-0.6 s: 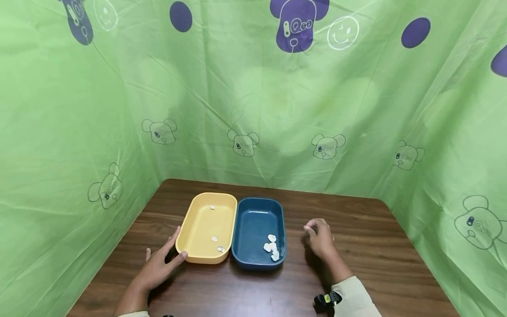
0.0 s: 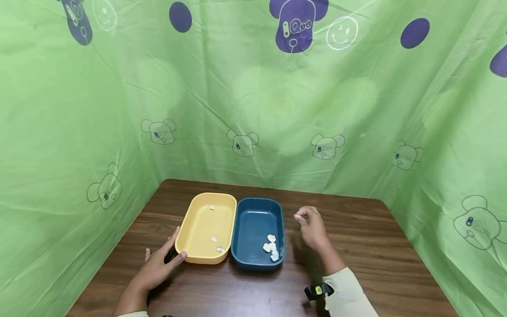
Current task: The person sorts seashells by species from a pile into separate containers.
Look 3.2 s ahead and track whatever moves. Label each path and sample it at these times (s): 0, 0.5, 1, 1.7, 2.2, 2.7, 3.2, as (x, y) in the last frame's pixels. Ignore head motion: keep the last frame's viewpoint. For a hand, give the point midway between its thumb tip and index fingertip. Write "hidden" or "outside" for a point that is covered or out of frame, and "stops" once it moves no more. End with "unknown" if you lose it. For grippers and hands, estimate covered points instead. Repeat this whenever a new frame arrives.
small pale seashell: (295, 216) (272, 209) (242, 209) (227, 211) (226, 226) stops
right hand: (296, 218) (271, 210) (240, 211) (224, 212) (239, 211) (261, 218) (286, 226)

